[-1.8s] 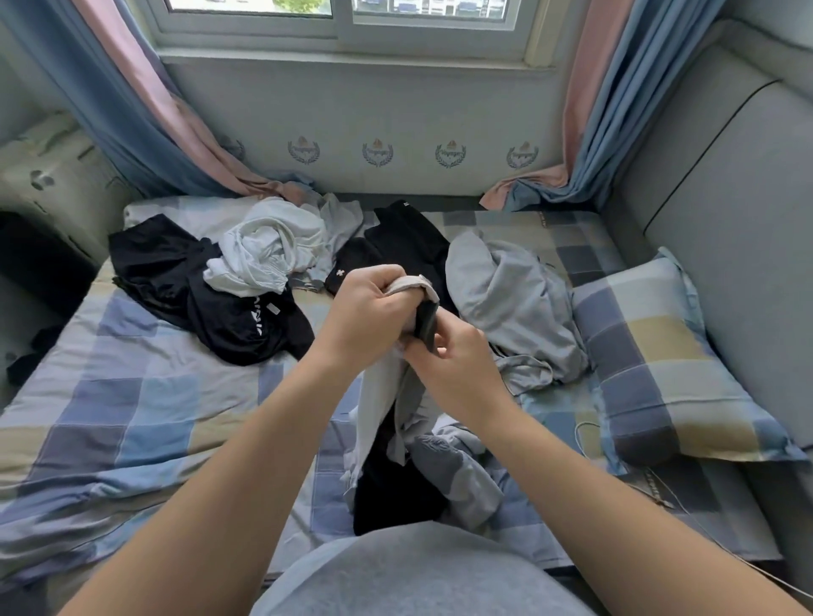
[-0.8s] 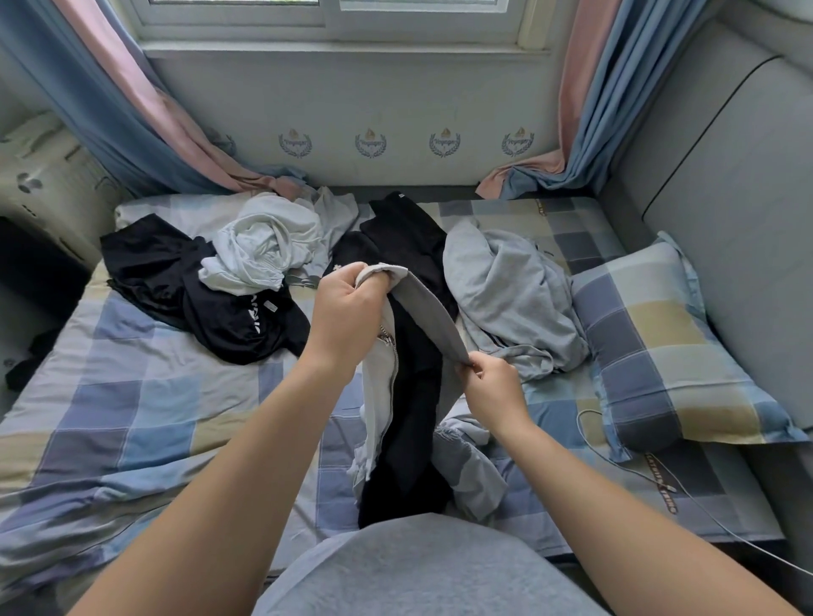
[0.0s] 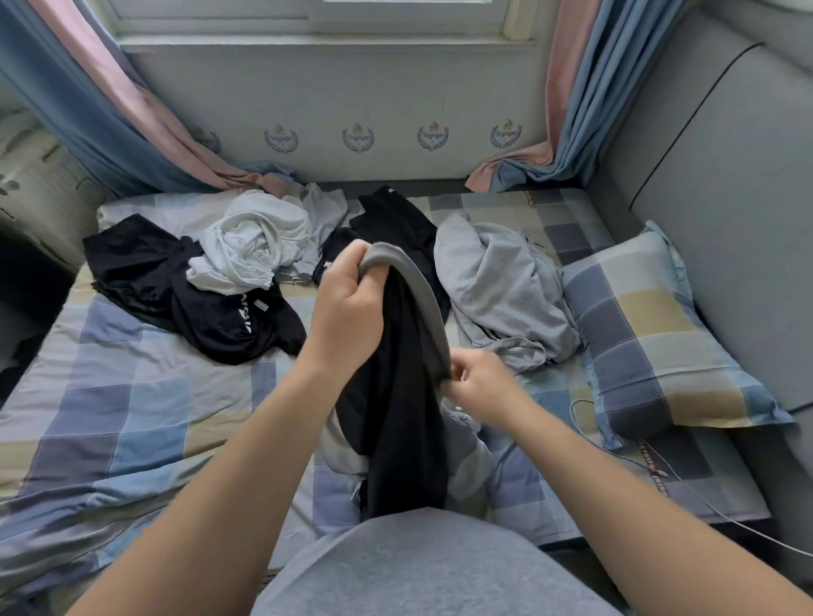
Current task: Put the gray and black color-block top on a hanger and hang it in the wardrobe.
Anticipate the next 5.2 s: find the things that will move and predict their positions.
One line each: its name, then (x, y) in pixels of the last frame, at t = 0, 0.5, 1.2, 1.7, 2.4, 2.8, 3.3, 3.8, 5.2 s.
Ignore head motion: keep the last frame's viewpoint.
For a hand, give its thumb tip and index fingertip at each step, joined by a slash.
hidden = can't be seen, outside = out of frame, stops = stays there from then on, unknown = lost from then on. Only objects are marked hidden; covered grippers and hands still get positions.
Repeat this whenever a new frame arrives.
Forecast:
gray and black color-block top: (404, 394) (415, 411) (382, 410) (402, 405) (404, 405) (422, 400) (449, 390) (396, 395) (423, 440)
left hand: (383, 257)/(383, 282) (418, 350)/(401, 287) (384, 277)/(373, 293) (387, 341)/(365, 287) (368, 269)/(367, 297) (340, 317)/(348, 322) (468, 397)/(461, 366) (375, 319)/(382, 334) (430, 353)/(434, 331)
right hand: (438, 382)/(435, 385) (465, 314)/(478, 333) (417, 410)/(431, 415) (442, 314)/(452, 340) (453, 411)/(461, 409) (486, 344)/(485, 345) (463, 272)/(449, 284) (470, 311)/(469, 304) (451, 384)/(450, 388)

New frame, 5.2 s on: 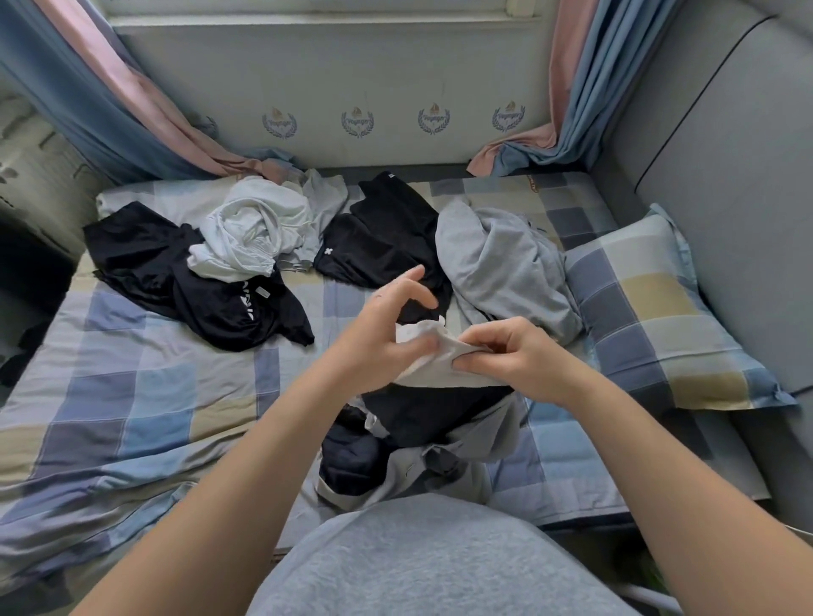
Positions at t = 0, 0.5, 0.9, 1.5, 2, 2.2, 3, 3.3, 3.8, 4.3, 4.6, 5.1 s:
gray and black color-block top: (426, 419) (415, 406) (407, 385) (434, 400) (414, 379) (407, 367) (466, 420) (445, 426) (425, 398) (428, 409) (439, 404) (456, 437)
left hand: (432, 333)/(436, 311) (411, 290)/(408, 300) (365, 274)/(358, 290) (434, 355)/(415, 285) (380, 291)/(395, 295) (349, 279)/(365, 281) (450, 365)/(453, 404) (433, 349)/(448, 353) (407, 303)/(434, 316) (389, 351)/(375, 321) (361, 368)/(362, 363) (426, 345)/(426, 361)
right hand: (453, 364)/(451, 368) (445, 392)/(451, 386) (486, 395)/(488, 400) (484, 333)/(450, 324) (475, 364)/(468, 356) (488, 376)/(488, 379) (455, 363)/(454, 347) (449, 371)/(465, 371) (444, 368)/(455, 324) (506, 369)/(485, 361) (492, 310)/(489, 321) (542, 373)/(527, 384)

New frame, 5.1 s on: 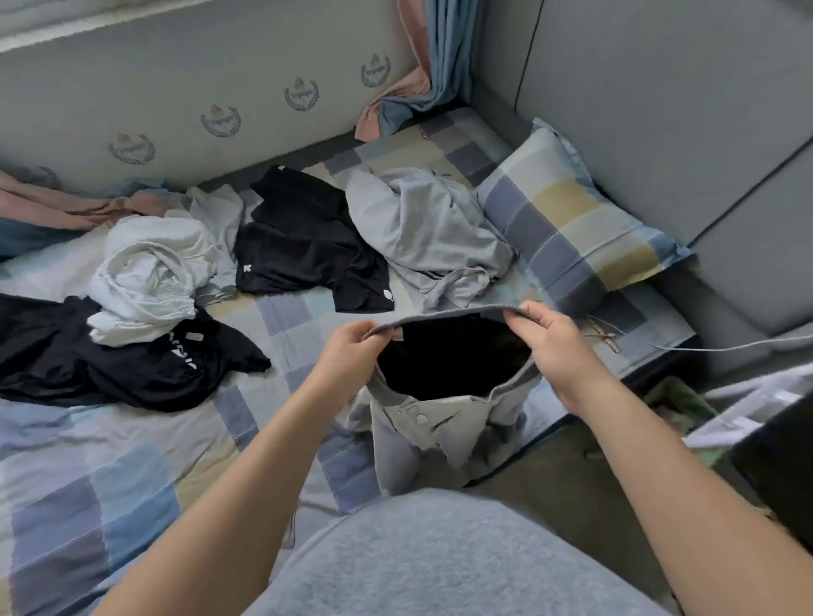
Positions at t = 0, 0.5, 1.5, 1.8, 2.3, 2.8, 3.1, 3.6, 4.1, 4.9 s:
gray and black color-block top: (447, 400) (433, 549) hidden hidden hidden hidden hidden hidden hidden hidden
left hand: (389, 328)/(394, 343) (419, 472)/(406, 465) unknown
right hand: (501, 313)/(491, 327) (508, 549)/(518, 571) unknown

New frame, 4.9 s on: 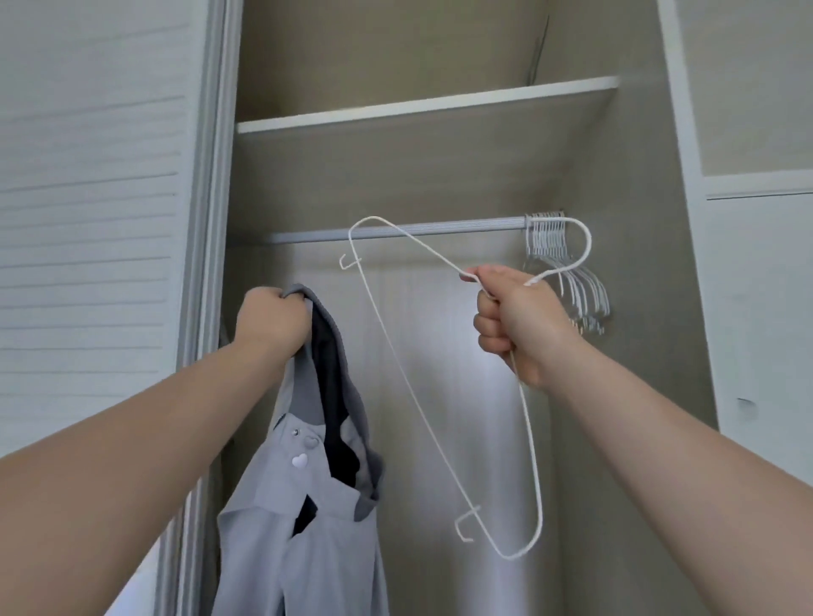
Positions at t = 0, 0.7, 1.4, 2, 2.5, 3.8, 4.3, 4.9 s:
white wire hanger: (464, 362) (633, 420) hidden hidden hidden hidden hidden hidden
right hand: (476, 274)/(467, 278) outside unknown

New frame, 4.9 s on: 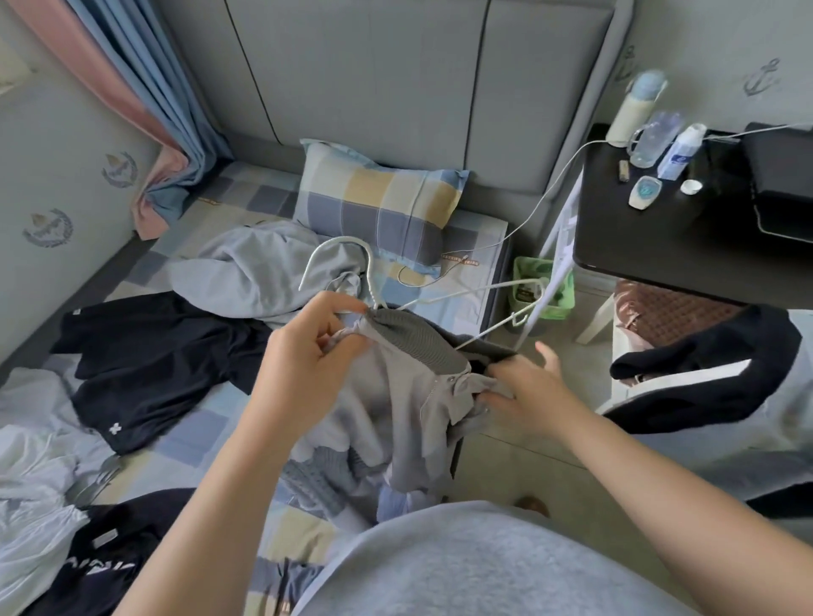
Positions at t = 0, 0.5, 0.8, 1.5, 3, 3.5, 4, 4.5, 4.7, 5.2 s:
gray and black color-block top: (387, 413) (377, 406) (382, 409) (398, 417) (430, 413) (411, 388) (429, 388) (403, 381) (397, 387) (407, 403)
white wire hanger: (400, 318) (384, 318) (382, 320) (413, 335) (458, 334) (477, 336) (495, 324) (483, 356) (467, 368) (465, 383)
left hand: (362, 338)/(368, 314) (329, 334)/(340, 318) (337, 340)/(348, 322) (385, 348)/(394, 347) (384, 331)/(397, 332) (319, 289)/(333, 289) (328, 349)/(326, 337) (273, 301)/(307, 283) (273, 288)/(305, 277) (283, 303)/(306, 305)
right hand: (479, 388)/(480, 383) (513, 346)/(521, 350) (520, 343)/(525, 351) (445, 346)/(474, 367) (446, 323)/(474, 324) (482, 320)/(523, 355) (502, 298)/(540, 340) (484, 341)/(514, 370) (464, 352)/(502, 380) (457, 366)/(498, 393)

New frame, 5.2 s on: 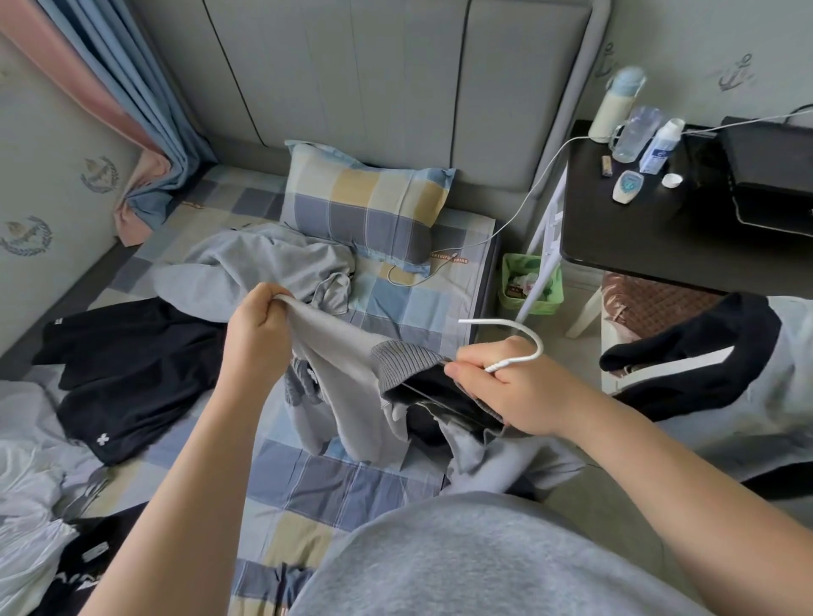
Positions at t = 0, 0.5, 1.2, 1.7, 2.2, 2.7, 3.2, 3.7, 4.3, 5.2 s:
gray and black color-block top: (400, 400) (407, 414) (409, 389) (414, 364) (409, 360) (470, 387) outside outside outside hidden
white wire hanger: (457, 378) (458, 372) (397, 307) (370, 287) (384, 283) (497, 322) outside outside hidden hidden
left hand: (272, 304)/(295, 305) (365, 333)/(374, 326) (317, 312)/(320, 301) (305, 312)/(314, 311) (310, 299)/(320, 293) (422, 297)/(398, 323) (784, 392)/(679, 360) outside outside unknown
right hand: (448, 361)/(490, 387) (454, 347)/(485, 383) (533, 365)/(526, 359) (577, 282)/(576, 291) (556, 285)/(564, 246) (594, 340)/(594, 368) outside outside unknown

